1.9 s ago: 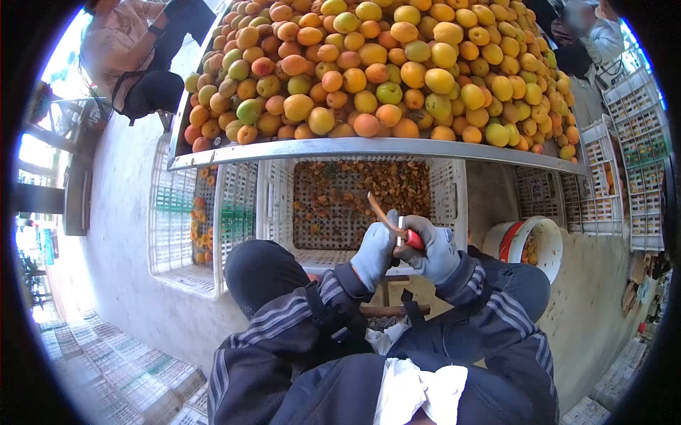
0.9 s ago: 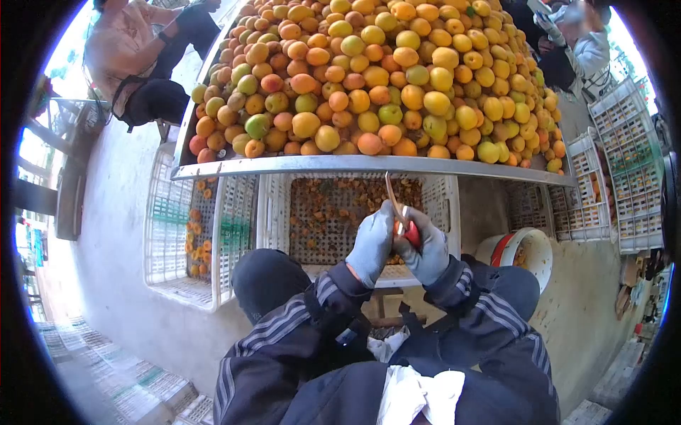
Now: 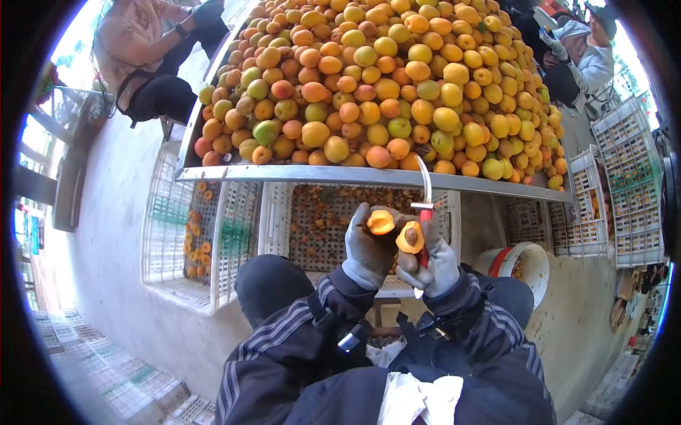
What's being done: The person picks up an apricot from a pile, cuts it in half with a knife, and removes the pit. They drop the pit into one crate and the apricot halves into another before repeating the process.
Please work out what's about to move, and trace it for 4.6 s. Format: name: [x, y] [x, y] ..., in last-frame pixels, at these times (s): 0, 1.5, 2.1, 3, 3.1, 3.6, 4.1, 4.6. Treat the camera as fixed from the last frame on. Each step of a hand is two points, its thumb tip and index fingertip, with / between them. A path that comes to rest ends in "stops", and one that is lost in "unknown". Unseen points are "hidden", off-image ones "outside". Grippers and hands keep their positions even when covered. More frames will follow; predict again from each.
red-handled curved knife: [426, 212] [473, 248] [469, 209] [455, 220] [460, 218] [387, 255] [391, 257] [395, 253]
orange apricot: [395, 229] [404, 244] [401, 241] [399, 248] [401, 247] hidden hidden hidden
left hand: [362, 205]/[389, 212] [394, 223]/[410, 228] [381, 224]/[400, 229] [380, 229]/[400, 238] [379, 227]/[401, 236] [372, 222]/[403, 233] [372, 222]/[395, 241] [371, 222]/[393, 238]
right hand: [432, 222]/[402, 226] [451, 245]/[436, 249] [462, 207]/[440, 224] [461, 205]/[441, 222] [466, 203]/[444, 219] [403, 270]/[393, 247] [400, 273]/[400, 264] [394, 269]/[394, 263]

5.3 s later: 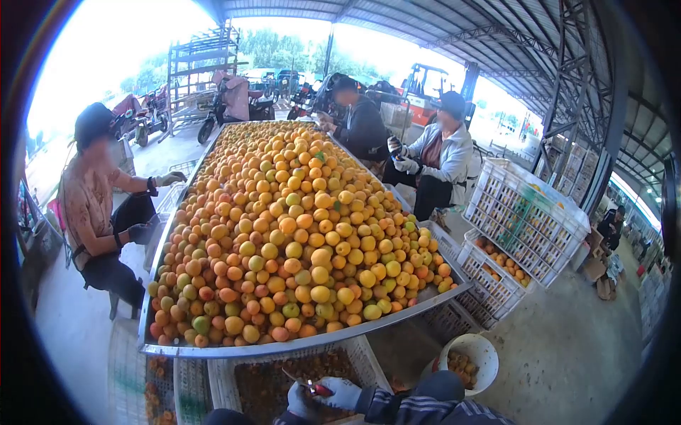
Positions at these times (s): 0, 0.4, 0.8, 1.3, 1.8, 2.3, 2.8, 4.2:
red-handled curved knife: [310, 386] [311, 388] [320, 384] [325, 379] [357, 360] [352, 375] [353, 359] [318, 378]
orange apricot: hidden hidden [309, 379] [309, 380] [322, 392] [329, 399] [333, 403] [311, 382]
left hand: [296, 378]/[312, 383] [296, 378]/[306, 382] [297, 376]/[305, 379] [294, 372]/[303, 369] [305, 373]/[326, 378] [322, 375]/[339, 378] [328, 384]/[341, 389] [300, 371]/[308, 365]
right hand: [315, 400]/[316, 391] [316, 397]/[315, 388] [320, 394]/[318, 388] [311, 385]/[317, 376] [342, 362]/[336, 363] [338, 377]/[328, 380] [350, 356]/[337, 370] [314, 390]/[316, 381]

